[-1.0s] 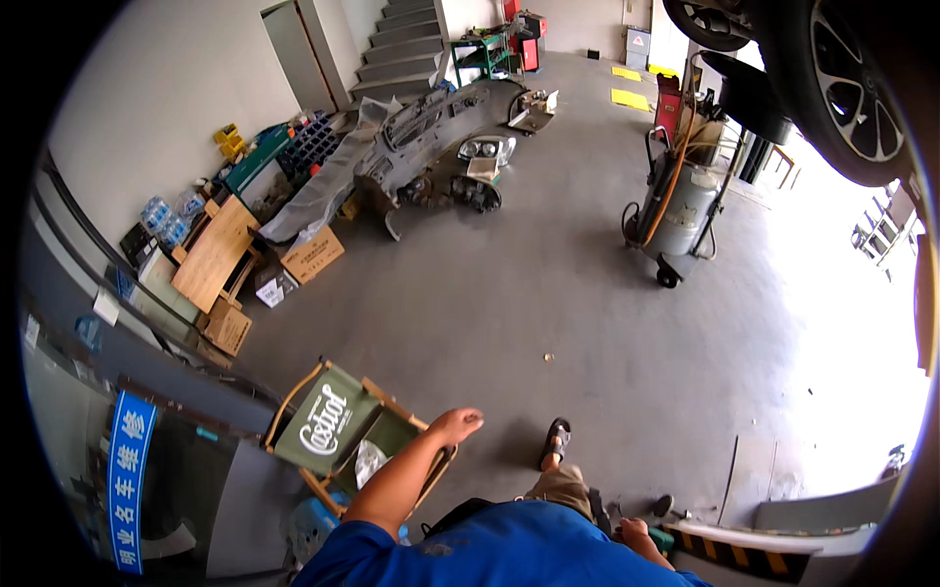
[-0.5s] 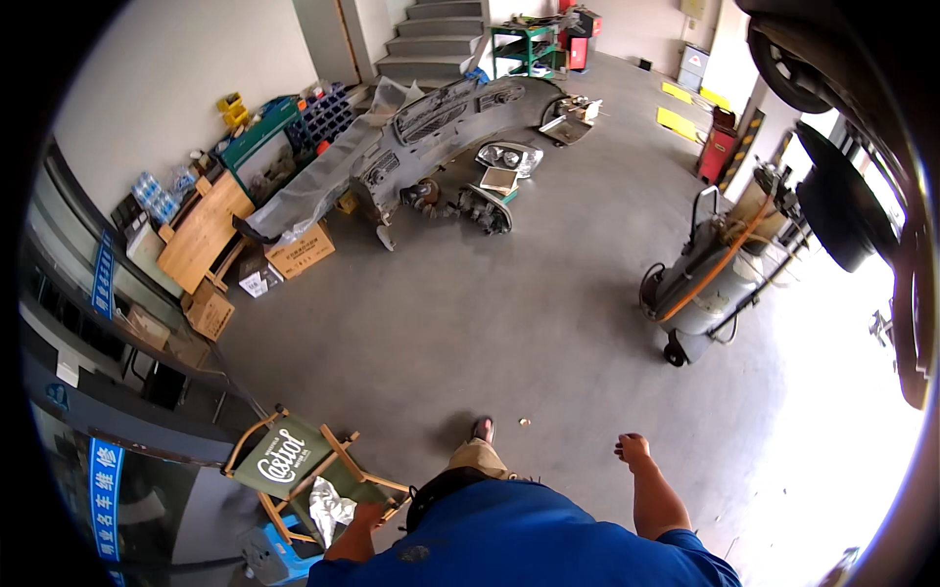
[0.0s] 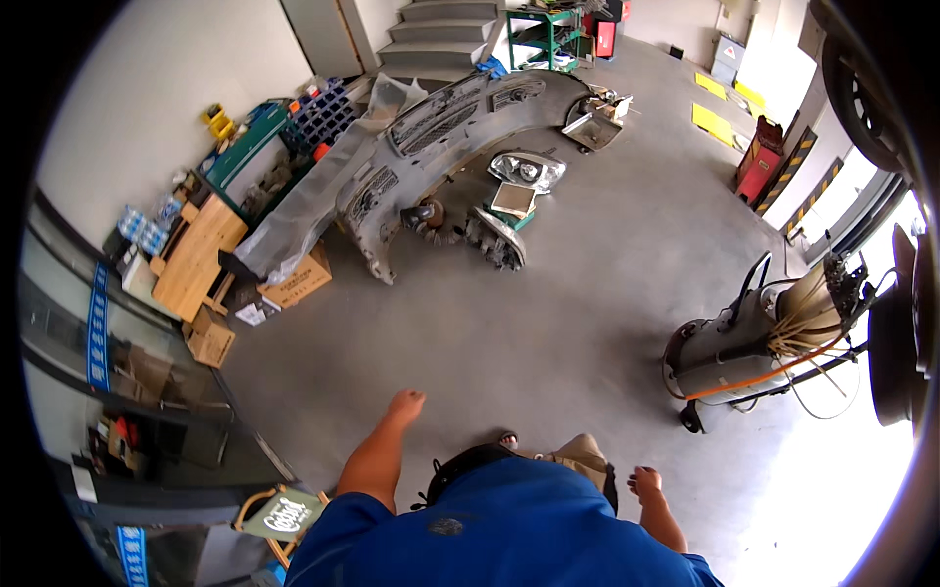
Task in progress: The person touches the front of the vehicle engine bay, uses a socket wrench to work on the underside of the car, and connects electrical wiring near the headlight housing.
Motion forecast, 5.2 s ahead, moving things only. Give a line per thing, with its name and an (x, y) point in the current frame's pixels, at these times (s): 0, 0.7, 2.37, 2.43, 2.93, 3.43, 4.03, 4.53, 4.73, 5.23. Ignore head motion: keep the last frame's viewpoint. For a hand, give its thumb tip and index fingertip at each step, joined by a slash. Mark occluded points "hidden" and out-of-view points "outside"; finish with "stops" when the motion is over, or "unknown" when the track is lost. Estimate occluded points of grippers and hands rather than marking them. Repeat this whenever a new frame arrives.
grey car front bumper: (441, 132) (441, 132) (441, 132) (441, 132) (441, 132) (441, 132) (441, 132) (471, 77) (467, 83) (474, 96)
left hand: (421, 398)/(417, 400) (487, 331)/(487, 333) (567, 258)/(564, 262) (539, 249)/(539, 254) (532, 175)/(532, 182) (552, 116)/(551, 122) (526, 87)/(526, 91) (608, 111)/(611, 118) (615, 92)/(617, 99) (635, 92)/(637, 99)
right hand: (634, 466)/(632, 467) (678, 265)/(677, 269) (580, 151)/(578, 153) (589, 152)/(588, 153) (636, 153)/(637, 158) (637, 120)/(639, 125) (607, 86)/(610, 90) (560, 74)/(565, 79) (549, 71)/(556, 76) (558, 80)/(560, 81)

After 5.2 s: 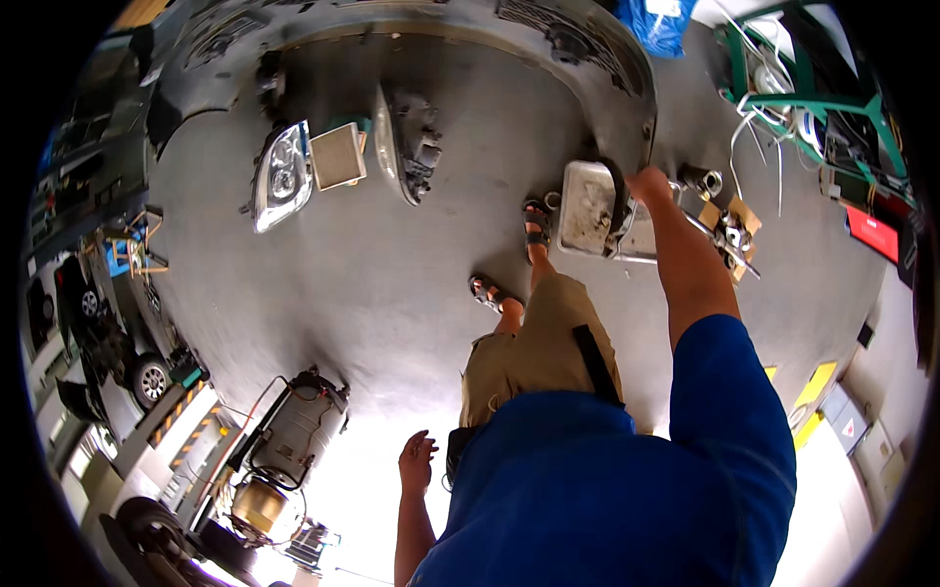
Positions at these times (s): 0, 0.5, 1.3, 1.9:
grey car front bumper: (397, 18) (359, 38) (385, 70) (370, 61)
left hand: (428, 440)/(427, 432) (417, 455)/(418, 448) (469, 439)/(468, 433) (491, 255)/(493, 258)
right hand: (630, 180)/(641, 185) (562, 243)/(577, 246) (510, 330)/(517, 322) (743, 290)/(747, 294)

